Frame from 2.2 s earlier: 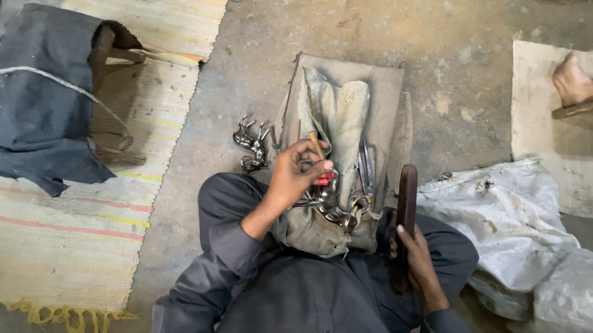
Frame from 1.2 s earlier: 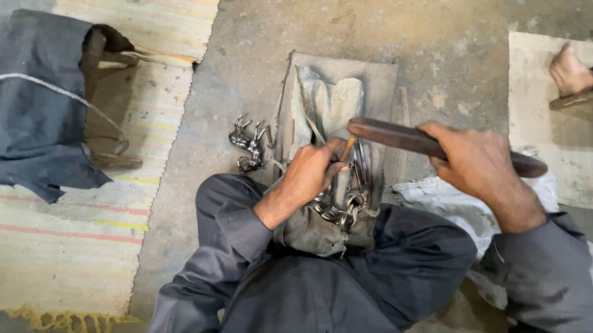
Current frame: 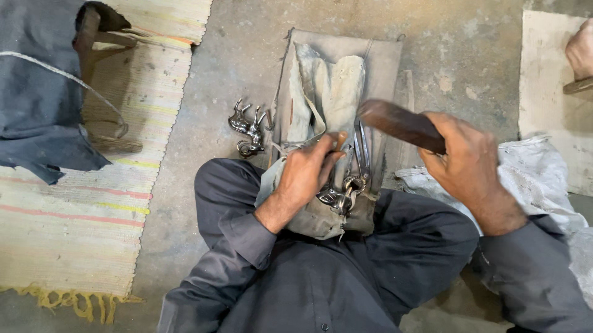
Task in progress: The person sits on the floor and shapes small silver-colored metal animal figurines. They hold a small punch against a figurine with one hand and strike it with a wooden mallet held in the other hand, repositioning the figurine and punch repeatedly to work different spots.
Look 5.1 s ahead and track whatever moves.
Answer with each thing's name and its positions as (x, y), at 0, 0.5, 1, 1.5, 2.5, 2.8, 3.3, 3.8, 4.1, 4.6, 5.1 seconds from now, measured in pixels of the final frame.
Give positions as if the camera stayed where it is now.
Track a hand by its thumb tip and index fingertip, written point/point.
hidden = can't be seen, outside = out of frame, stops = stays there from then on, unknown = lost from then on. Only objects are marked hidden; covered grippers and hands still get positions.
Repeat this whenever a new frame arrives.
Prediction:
dark wooden mallet stick: (431, 135) (449, 139) (434, 161) (423, 150) (441, 116) (451, 131) (439, 138) (448, 138) (446, 130) (453, 144) (435, 152)
small wooden-handled punch: (335, 148) (350, 143) (360, 142) (332, 140) (328, 148) (328, 155) (333, 147) (340, 150) (335, 147) (338, 156) (337, 151)
left hand: (341, 154)/(337, 138) (350, 154)/(351, 131) (354, 154)/(363, 137) (337, 151)/(327, 131) (335, 157)/(324, 143) (338, 162)/(327, 155) (337, 155)/(329, 138) (341, 161)/(336, 146) (339, 158)/(333, 139) (340, 162)/(333, 147) (340, 163)/(333, 142)
right hand: (414, 143)/(418, 118) (432, 148)/(429, 117) (419, 167)/(430, 149) (405, 159)/(415, 139) (429, 125)/(429, 97) (427, 140)/(413, 109) (427, 152)/(418, 122) (429, 146)/(418, 117) (433, 143)/(424, 113) (434, 156)/(423, 126) (422, 158)/(419, 134)

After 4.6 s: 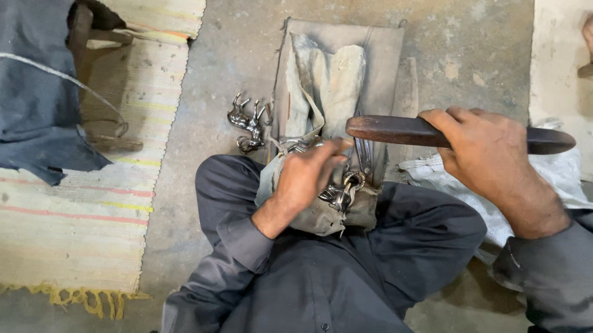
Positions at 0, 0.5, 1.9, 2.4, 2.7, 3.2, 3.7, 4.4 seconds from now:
dark wooden mallet stick: (460, 134) (440, 143) (466, 149) (453, 152) (467, 157) (456, 154) (462, 157) (454, 174)
small wooden-handled punch: (339, 150) (338, 144) (335, 147) (342, 155) (342, 151) (341, 157) (324, 159) (358, 162)
left hand: (341, 156)/(334, 141) (342, 157)/(334, 135) (339, 158)/(332, 140) (341, 167)/(339, 151) (344, 163)/(340, 143) (334, 168)/(338, 151) (332, 163)/(322, 150) (335, 170)/(355, 155)
right hand: (439, 147)/(427, 116) (427, 150)/(423, 125) (443, 159)/(432, 135) (437, 157)/(433, 130) (443, 167)/(435, 140) (438, 164)/(428, 133) (435, 156)/(419, 139) (444, 181)/(447, 152)

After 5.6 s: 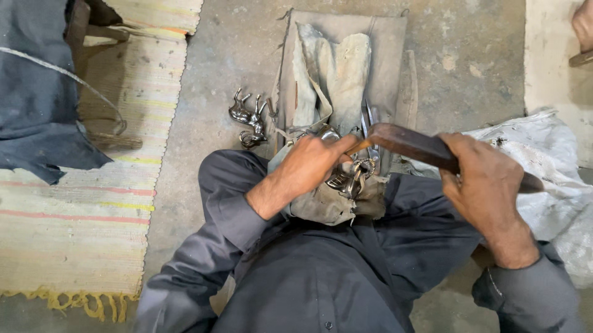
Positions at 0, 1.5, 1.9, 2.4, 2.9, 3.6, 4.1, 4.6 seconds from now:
dark wooden mallet stick: (454, 158) (445, 145) (439, 158) (451, 173) (440, 189) (451, 181) (444, 148) (443, 134)
small wooden-handled punch: (356, 148) (329, 156) (348, 144) (364, 159) (367, 164) (365, 157) (348, 149) (323, 143)
left hand: (337, 160)/(353, 141) (338, 164)/(331, 154) (345, 157)/(347, 136) (348, 162)/(368, 151) (344, 162)/(372, 154) (346, 160)/(369, 148) (343, 160)/(343, 146) (336, 156)/(330, 133)
right hand: (443, 166)/(446, 135) (434, 141)/(422, 125) (428, 167)/(430, 140) (449, 184)/(453, 157) (442, 194)/(455, 178) (445, 182)/(452, 162) (441, 165)/(434, 134) (443, 153)/(444, 124)

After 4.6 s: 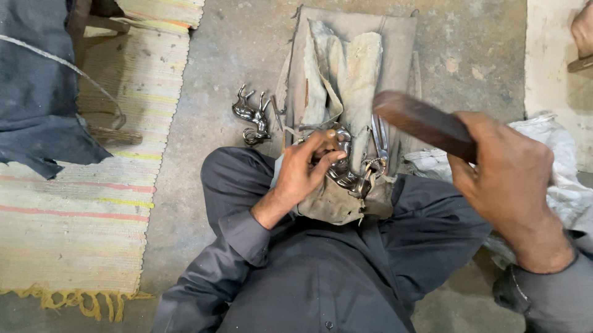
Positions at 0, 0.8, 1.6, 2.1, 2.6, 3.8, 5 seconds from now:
dark wooden mallet stick: (454, 135) (457, 192) (452, 187) (459, 152) (434, 112) (455, 191) (464, 179)
small wooden-handled punch: (331, 142) (374, 170) (370, 161) (356, 149) (333, 148) (369, 167) (367, 154)
left hand: (343, 155)/(339, 132) (349, 166)/(380, 162) (347, 158)/(377, 153) (346, 160)/(356, 141) (341, 159)/(333, 143) (352, 165)/(370, 161) (352, 164)/(368, 150)
right hand: (453, 154)/(456, 125) (451, 194)/(465, 174) (451, 190)/(461, 170) (452, 160)/(451, 132) (427, 130)/(425, 91) (448, 198)/(449, 171) (452, 193)/(459, 166)

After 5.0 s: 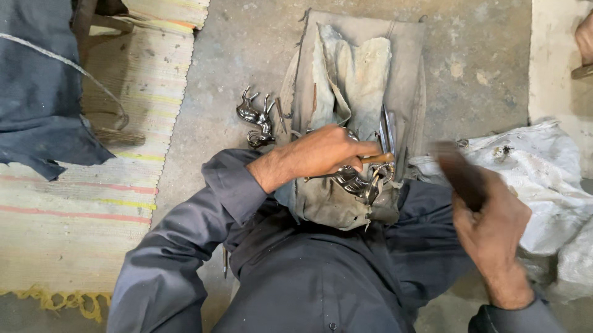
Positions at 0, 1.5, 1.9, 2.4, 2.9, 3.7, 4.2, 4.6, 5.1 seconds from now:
dark wooden mallet stick: (471, 185) (460, 153) (471, 185) (498, 189) (465, 179) (460, 135) (463, 145) (467, 168) (437, 178)
small wooden-handled punch: (373, 159) (362, 148) (373, 163) (372, 156) (360, 156) (355, 150) (353, 153) (345, 144) (365, 128)
left hand: (358, 169)/(375, 155) (358, 163)/(361, 145) (348, 167)/(377, 156) (349, 159)/(377, 148) (357, 169)/(365, 150) (356, 162)/(351, 146) (354, 167)/(356, 149) (346, 154)/(347, 139) (361, 144)/(369, 119)
right hand: (458, 199)/(465, 172) (447, 156)/(454, 132) (463, 190)/(467, 165) (465, 176)/(480, 167) (455, 183)/(461, 162) (459, 158)/(451, 126) (454, 155)/(452, 126) (450, 179)/(458, 152) (423, 187)/(423, 172)

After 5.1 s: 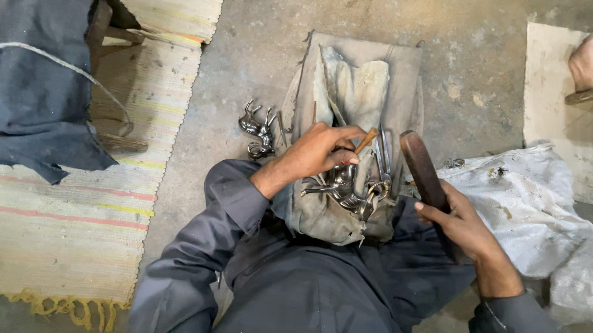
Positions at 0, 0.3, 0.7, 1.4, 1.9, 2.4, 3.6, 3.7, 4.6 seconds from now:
dark wooden mallet stick: (433, 196) (460, 169) (454, 145) (444, 106) (420, 98) (455, 131) (436, 149) (429, 152) (458, 153)
small wooden-handled punch: (362, 145) (362, 149) (357, 144) (335, 142) (339, 143) (343, 144) (335, 147) (338, 152) (363, 156)
left hand: (358, 160)/(367, 136) (358, 161)/(370, 138) (356, 159)/(359, 138) (346, 153)/(333, 140) (349, 157)/(337, 140) (350, 156)/(340, 139) (344, 158)/(335, 141) (346, 165)/(336, 148) (361, 170)/(365, 147)
right hand: (418, 204)/(419, 190) (434, 175)/(450, 160) (440, 155)/(441, 126) (423, 121)/(397, 99) (417, 115)/(395, 90) (438, 143)/(425, 119) (420, 164)/(429, 147) (412, 166)/(423, 149) (440, 161)/(439, 135)

